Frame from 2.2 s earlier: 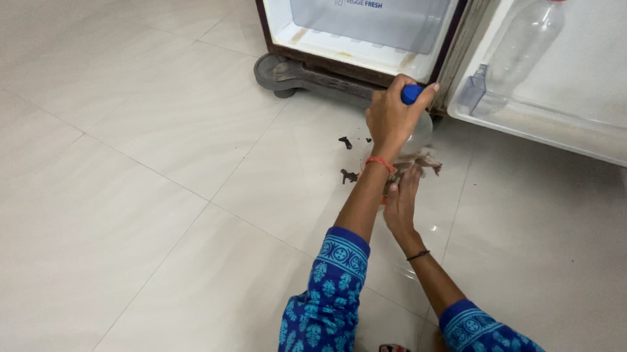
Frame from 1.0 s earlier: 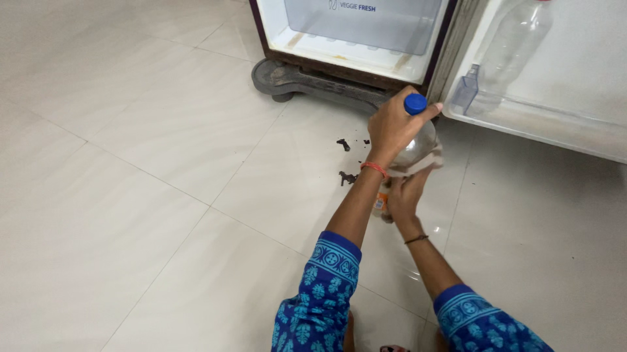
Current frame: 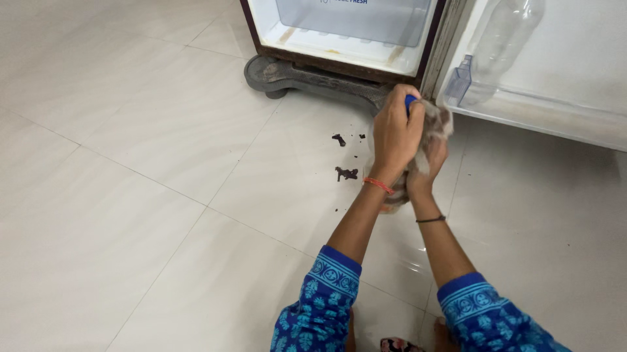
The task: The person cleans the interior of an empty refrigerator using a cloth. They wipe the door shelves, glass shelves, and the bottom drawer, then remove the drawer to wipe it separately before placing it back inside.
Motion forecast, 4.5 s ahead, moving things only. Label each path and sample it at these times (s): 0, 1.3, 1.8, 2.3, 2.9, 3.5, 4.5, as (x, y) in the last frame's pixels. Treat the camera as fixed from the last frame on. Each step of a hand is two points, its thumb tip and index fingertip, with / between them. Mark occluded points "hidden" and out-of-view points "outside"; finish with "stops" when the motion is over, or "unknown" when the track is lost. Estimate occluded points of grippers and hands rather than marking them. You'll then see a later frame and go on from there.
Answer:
Fanta bottle with blue cap: (398, 166) (407, 170) (405, 161) (404, 145) (378, 126) (349, 134) (354, 137)
brown zigzag-striped cloth: (429, 137) (425, 147) (429, 156) (424, 157) (411, 136) (412, 196) (391, 178)
left hand: (416, 98)/(416, 94) (429, 95)/(419, 93) (435, 108)/(413, 96) (432, 128)/(404, 91) (376, 145)/(352, 124) (356, 166)/(321, 142) (339, 152)/(346, 147)
right hand: (417, 138)/(424, 124) (432, 118)/(427, 109) (406, 163)/(430, 140) (389, 171)/(426, 146) (392, 153)/(405, 128) (425, 153)/(408, 149) (366, 215)/(358, 188)

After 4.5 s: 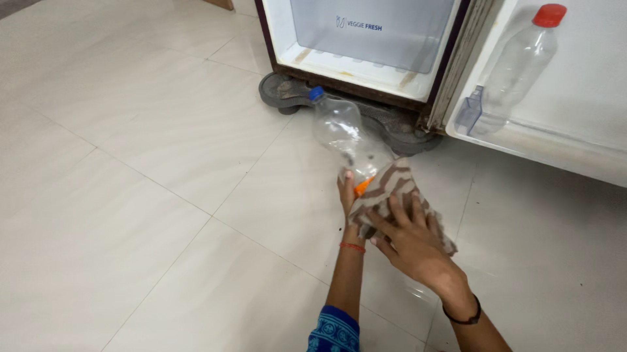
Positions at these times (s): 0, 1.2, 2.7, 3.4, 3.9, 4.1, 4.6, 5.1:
Fanta bottle with blue cap: (361, 156) (407, 132) outside outside outside stops
brown zigzag-striped cloth: (397, 200) (415, 212) outside outside outside outside outside outside
left hand: (345, 171)/(351, 165) (402, 169)/(368, 143) outside outside outside outside outside outside
right hand: (370, 236)/(363, 208) (398, 227)/(451, 167) outside outside unknown

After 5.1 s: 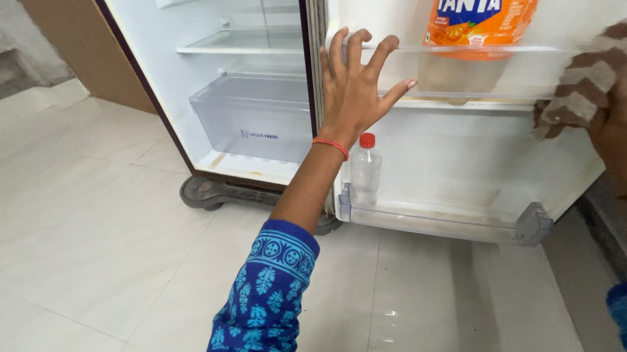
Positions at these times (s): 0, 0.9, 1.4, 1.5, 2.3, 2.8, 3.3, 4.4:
Fanta bottle with blue cap: (478, 22) (478, 22) (478, 22) (478, 22) (503, 41) outside outside (396, 10)
brown zigzag-striped cloth: (580, 90) (382, 108) (361, 124) (362, 125) (379, 111) (393, 102) (388, 100) (345, 137)
left hand: (414, 82)/(395, 44) (359, 128)/(350, 83) (359, 160)/(361, 114) (356, 154)/(361, 109) (412, 22)/(409, 14) (416, 20)/(403, 19) (394, 15)/outside (390, 63)/(410, 32)
right hand: (543, 102)/(571, 61) (327, 121)/(335, 104) (333, 148)/(335, 135) (340, 145)/(340, 137) (508, 24)/(568, 23) outside outside (368, 114)/(385, 75)

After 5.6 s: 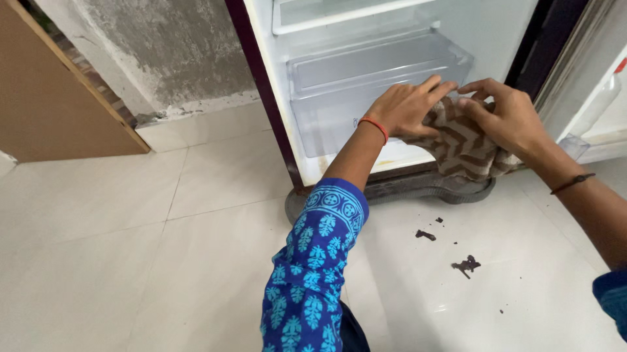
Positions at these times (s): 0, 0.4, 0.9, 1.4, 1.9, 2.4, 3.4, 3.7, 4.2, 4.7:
brown zigzag-striped cloth: (465, 139) (394, 143) (370, 117) (368, 104) (330, 96) outside (367, 20) (420, 18) (341, 36) (317, 33)
left hand: (441, 140)/(448, 86) (371, 128)/(368, 109) (345, 110)/(348, 89) (346, 73)/(349, 87) (348, 57)/(337, 66) outside (355, 16)/(342, 12) (405, 8)/(399, 4) (326, 34)/(319, 30) (304, 26)/(291, 24)
right hand: (461, 108)/(466, 94) (383, 131)/(387, 119) (360, 96)/(364, 97) (375, 77)/(373, 83) (358, 57)/(358, 58) outside (356, 23)/(357, 19) (411, 13)/(409, 10) (332, 31)/(333, 27) (303, 29)/(296, 24)

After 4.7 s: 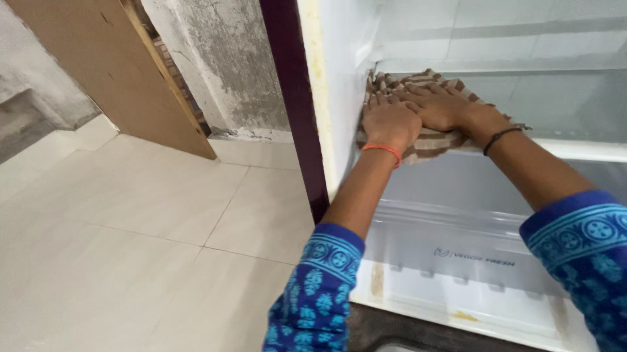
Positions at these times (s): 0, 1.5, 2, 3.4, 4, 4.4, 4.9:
brown zigzag-striped cloth: (423, 112) (547, 101) (582, 128) (563, 141) (429, 135) (535, 130) (513, 105)
left hand: (408, 104)/(391, 93) (533, 97)/(527, 84) (564, 120)/(562, 105) (561, 142)/(560, 118) (413, 130)/(402, 121) (532, 117)/(521, 97) (500, 102)/(496, 83)
right hand: (405, 104)/(399, 92) (528, 93)/(540, 81) (571, 113)/(580, 100) (579, 121)/(579, 114) (419, 124)/(414, 110) (534, 115)/(534, 101) (497, 93)/(509, 82)

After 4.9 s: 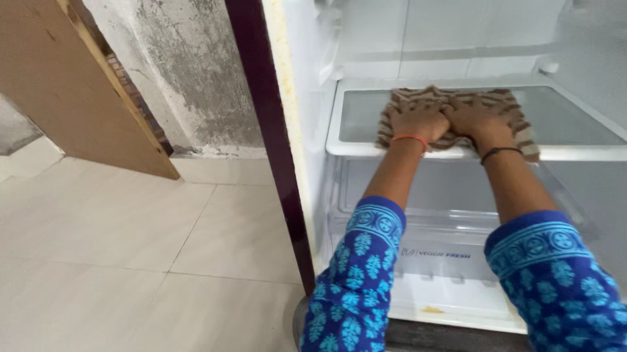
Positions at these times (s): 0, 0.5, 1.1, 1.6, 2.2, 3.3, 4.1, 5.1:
brown zigzag-striped cloth: (455, 119) (380, 153) (358, 122) (356, 102) (467, 103) (375, 146) (322, 79) (329, 107)
left hand: (444, 117)/(440, 101) (369, 155)/(356, 137) (378, 120)/(369, 112) (376, 87)/(368, 81) (488, 93)/(473, 86) (388, 136)/(374, 122) (335, 110)/(327, 53) (353, 123)/(345, 114)
right hand: (441, 109)/(451, 99) (372, 156)/(369, 136) (379, 120)/(388, 115) (373, 111)/(370, 80) (476, 118)/(480, 92) (377, 148)/(384, 129) (320, 116)/(327, 114) (339, 134)/(345, 131)

